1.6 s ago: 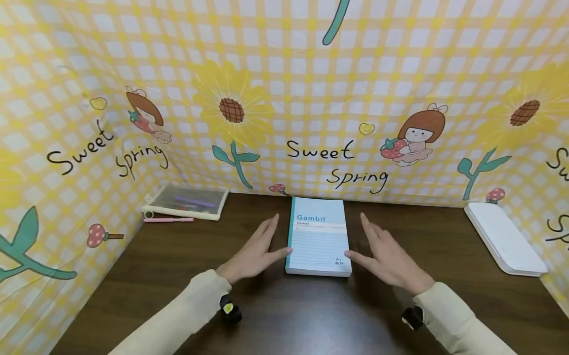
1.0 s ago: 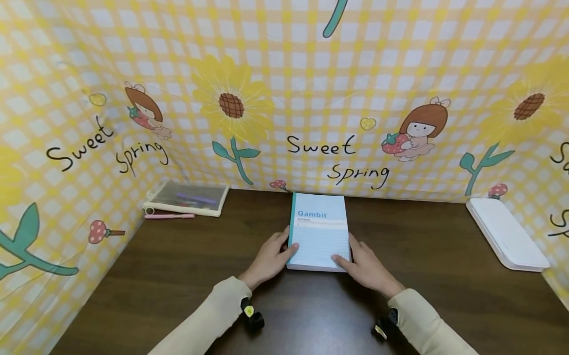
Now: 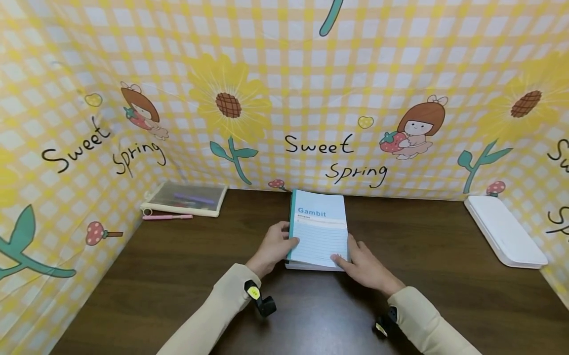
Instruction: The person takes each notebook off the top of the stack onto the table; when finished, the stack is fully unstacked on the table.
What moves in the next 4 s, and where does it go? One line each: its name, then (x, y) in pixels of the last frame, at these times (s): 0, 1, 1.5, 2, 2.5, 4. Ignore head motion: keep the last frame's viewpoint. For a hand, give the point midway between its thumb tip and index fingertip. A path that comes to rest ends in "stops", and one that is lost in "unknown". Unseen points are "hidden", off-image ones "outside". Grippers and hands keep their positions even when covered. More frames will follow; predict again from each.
blue Gambit notebook: (318, 228) (260, 240) (190, 265) (181, 265) stops
left hand: (287, 229) (225, 248) (157, 275) (143, 274) (138, 275) (280, 233)

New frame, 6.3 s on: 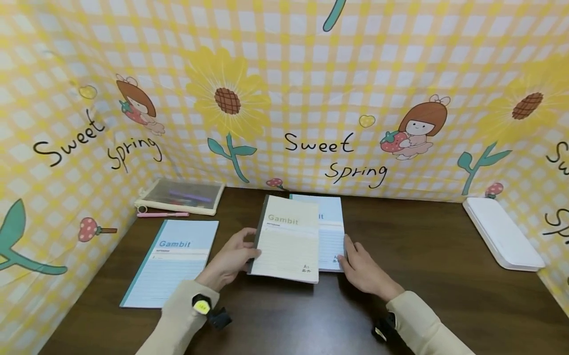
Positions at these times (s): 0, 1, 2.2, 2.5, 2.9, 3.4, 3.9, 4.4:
cream Gambit notebook: (288, 238) (246, 260) stops
blue Gambit notebook: (325, 232) (325, 232) (325, 232) (316, 230) (315, 230) (323, 233) (349, 239) (397, 255)
left hand: (253, 237) (209, 265) (281, 247) (284, 244) (282, 241) (279, 241) (279, 239) (283, 242)
right hand: (333, 243) (333, 243) (332, 246) (328, 249) (327, 250) (337, 253) (361, 254) (411, 273)

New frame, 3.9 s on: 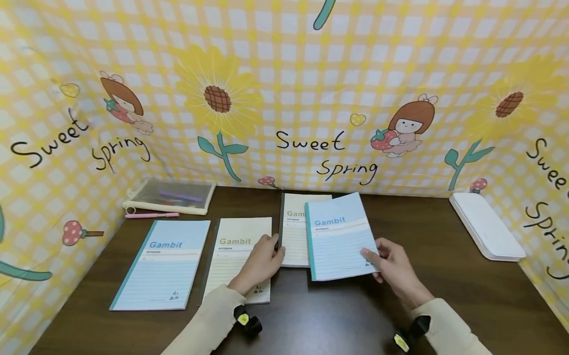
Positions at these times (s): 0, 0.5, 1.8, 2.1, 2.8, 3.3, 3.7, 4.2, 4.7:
blue Gambit notebook: (341, 237) (387, 251) (382, 260) stops
cream Gambit notebook: (300, 229) (300, 229) (300, 229) (300, 229) (300, 229) (308, 227) (309, 227) (303, 225) (254, 248)
left hand: (272, 238) (276, 241) (271, 239) (271, 239) (273, 240) (276, 238) (279, 227) (269, 227) (219, 254)
right hand: (353, 251) (401, 268) (373, 265) (329, 246) (320, 250) stops

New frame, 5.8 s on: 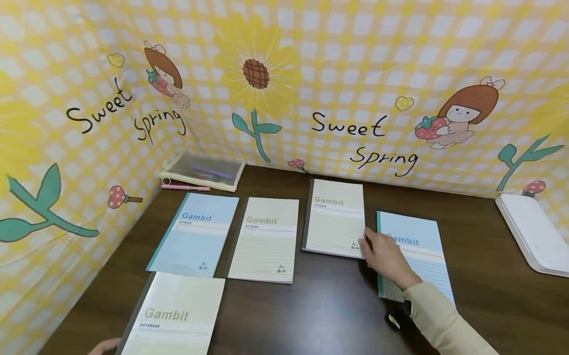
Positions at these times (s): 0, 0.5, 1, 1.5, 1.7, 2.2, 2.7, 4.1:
cream Gambit notebook: (335, 217) (335, 217) (335, 217) (335, 217) (335, 217) (335, 217) (338, 217) (292, 245)

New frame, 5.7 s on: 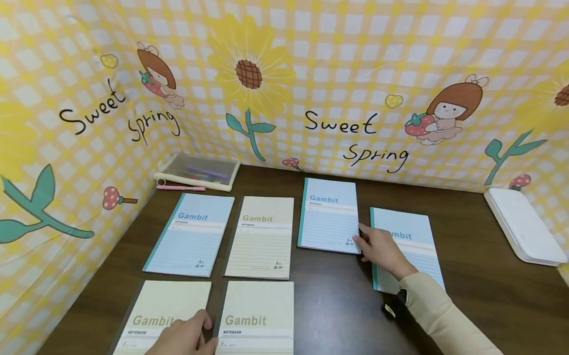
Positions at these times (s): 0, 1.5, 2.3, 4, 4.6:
blue Gambit notebook: (329, 214) (330, 216) (366, 249) (347, 344) (347, 344)
right hand: (345, 229) (343, 235) (384, 267) unknown

